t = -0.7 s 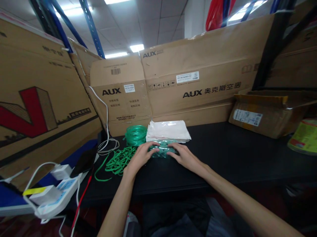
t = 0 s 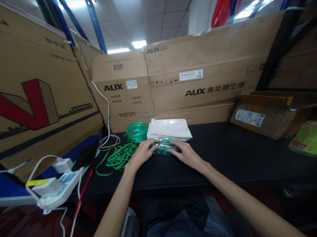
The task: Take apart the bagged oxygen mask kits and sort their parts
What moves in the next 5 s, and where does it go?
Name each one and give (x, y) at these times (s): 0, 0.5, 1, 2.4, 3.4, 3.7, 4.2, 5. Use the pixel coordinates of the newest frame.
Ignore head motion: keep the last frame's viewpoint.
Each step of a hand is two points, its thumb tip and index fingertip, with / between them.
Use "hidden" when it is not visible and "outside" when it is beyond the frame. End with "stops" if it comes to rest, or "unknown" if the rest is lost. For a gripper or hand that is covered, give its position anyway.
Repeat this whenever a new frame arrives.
clear green oxygen mask: (169, 149) (172, 147) (183, 145) (176, 158) (176, 162) (177, 163) stops
small metal nose clip: hidden hidden hidden hidden (156, 155) (174, 154) (172, 157) (172, 158)
left hand: (159, 146)/(162, 143) (159, 146)/(162, 144) (147, 149)/(150, 149) (156, 166)/(158, 160) (156, 157)/(158, 154) (174, 156)/(175, 151) (174, 161)/(174, 154) (173, 163)/(174, 154)
right hand: (169, 149)/(167, 146) (171, 146)/(170, 144) (186, 144)/(182, 146) (178, 156)/(174, 155) (174, 160)/(172, 159) (174, 162)/(172, 162) (175, 159)/(171, 159) (175, 158)/(171, 157)

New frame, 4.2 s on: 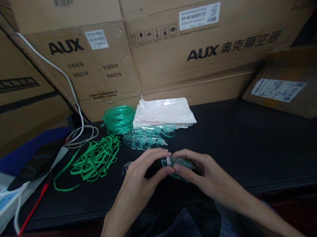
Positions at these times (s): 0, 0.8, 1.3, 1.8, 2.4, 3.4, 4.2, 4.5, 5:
clear green oxygen mask: (178, 167) (178, 168) (178, 167) (177, 167) (176, 163) (177, 176) stops
small metal nose clip: (168, 161) (168, 162) (167, 161) (166, 159) (168, 156) (173, 164) (174, 168) stops
left hand: (171, 169)/(172, 156) (169, 171)/(171, 156) (169, 169)/(170, 155) (164, 163)/(160, 158) (168, 160)/(171, 170) (168, 165)/(171, 171) (169, 168)/(171, 177) (170, 170)/(170, 179) (169, 171)/(170, 181)
right hand: (173, 168)/(166, 163) (174, 166)/(166, 161) (174, 168)/(165, 161) (172, 172)/(166, 163) (173, 171)/(170, 158) (176, 178)/(176, 174) (179, 167)/(178, 178) (177, 167)/(174, 174) (178, 171)/(175, 178)

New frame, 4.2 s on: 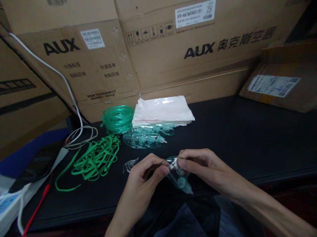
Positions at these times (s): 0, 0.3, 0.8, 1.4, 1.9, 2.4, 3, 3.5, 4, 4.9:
clear green oxygen mask: (178, 174) (179, 172) (177, 173) (174, 170) (173, 170) (172, 169) (174, 171) (174, 171) (175, 173) (171, 166)
left hand: (169, 165)/(170, 173) (169, 166)/(170, 175) (169, 167)/(170, 178) (168, 161)/(162, 155) (167, 159)/(166, 154) (168, 162)/(161, 156) (169, 162)/(163, 160) (170, 163)/(164, 163) (170, 166)/(165, 166) (158, 158)/(160, 151)
right hand: (177, 163)/(177, 174) (176, 163)/(173, 170) (177, 167)/(174, 173) (174, 165)/(170, 169) (173, 162)/(168, 166) (174, 165)/(168, 165) (174, 166)/(168, 168) (173, 166)/(169, 170) (174, 165)/(173, 174) (175, 169)/(165, 156)

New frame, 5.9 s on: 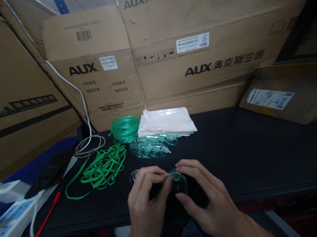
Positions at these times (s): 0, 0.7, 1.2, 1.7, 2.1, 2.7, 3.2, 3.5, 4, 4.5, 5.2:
clear green oxygen mask: (177, 182) (175, 179) (174, 178) (174, 178) (173, 176) (174, 178) (177, 177) (186, 172) (183, 176) (184, 177) (190, 172)
green elastic strap: hidden hidden hidden hidden hidden hidden hidden hidden (111, 154) (83, 129) (95, 85)
left hand: (166, 176)/(166, 185) (164, 177)/(165, 187) (167, 176)/(170, 176) (166, 178)/(171, 178) (165, 177)/(169, 180) (168, 177)/(171, 176) (177, 184)/(177, 173) (134, 160)/(136, 159) (111, 151)/(112, 154) (64, 107)/(65, 109) outside
right hand: (180, 190)/(177, 174) (185, 182)/(174, 173) (185, 182)/(173, 174) (185, 182)/(173, 173) (183, 184)/(174, 172) (183, 183)/(172, 171) (182, 173)/(174, 171) (184, 164)/(180, 168) (183, 167)/(178, 172) (183, 166)/(178, 173) (193, 161)/(184, 167)

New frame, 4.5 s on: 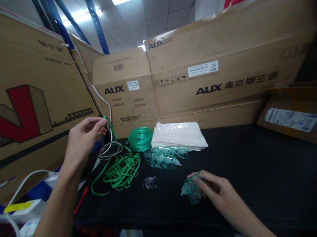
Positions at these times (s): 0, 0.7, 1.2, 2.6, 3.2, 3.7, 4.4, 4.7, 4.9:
clear green oxygen mask: (193, 188) (199, 184) (221, 183) (206, 180) (205, 179) (201, 180) (194, 176) stops
green elastic strap: (114, 136) (134, 111) (188, 186) (190, 191) (194, 198) (193, 198) (195, 207) stops
left hand: (107, 120)/(106, 122) (116, 68)/(122, 66) (183, 168)/(181, 168) (183, 179)/(184, 179) (191, 179)/(193, 177) (188, 179)/(190, 179) (184, 176)/(185, 177) (183, 176)/(185, 176) (183, 175)/(186, 173)
right hand: (192, 177)/(188, 184) (201, 173)/(193, 179) (223, 173)/(219, 183) (203, 174)/(198, 168) (202, 173)/(195, 167) (206, 173)/(195, 169) (201, 183)/(193, 174) stops

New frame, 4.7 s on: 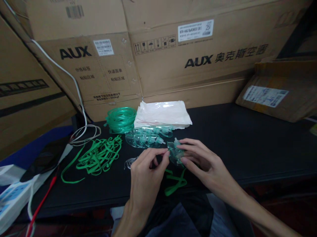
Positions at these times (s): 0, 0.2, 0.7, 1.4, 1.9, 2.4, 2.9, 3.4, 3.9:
green elastic strap: (176, 182) (176, 183) (174, 182) (174, 184) (177, 185) (181, 187) (180, 186) (168, 180) (168, 181)
left hand: (165, 154)/(168, 154) (165, 154)/(169, 151) (165, 154)/(170, 150) (168, 157)/(172, 145) (172, 160)/(175, 148) (171, 161)/(175, 152) (169, 161)/(173, 153) (167, 160)/(173, 152) (173, 159)/(177, 155)
right hand: (183, 159)/(176, 150) (182, 159)/(176, 149) (182, 159)/(176, 151) (182, 163)/(177, 152) (180, 156)/(176, 152) (180, 154)/(176, 157) (189, 152)/(186, 155) (192, 153)/(189, 155) (179, 149)/(176, 147)

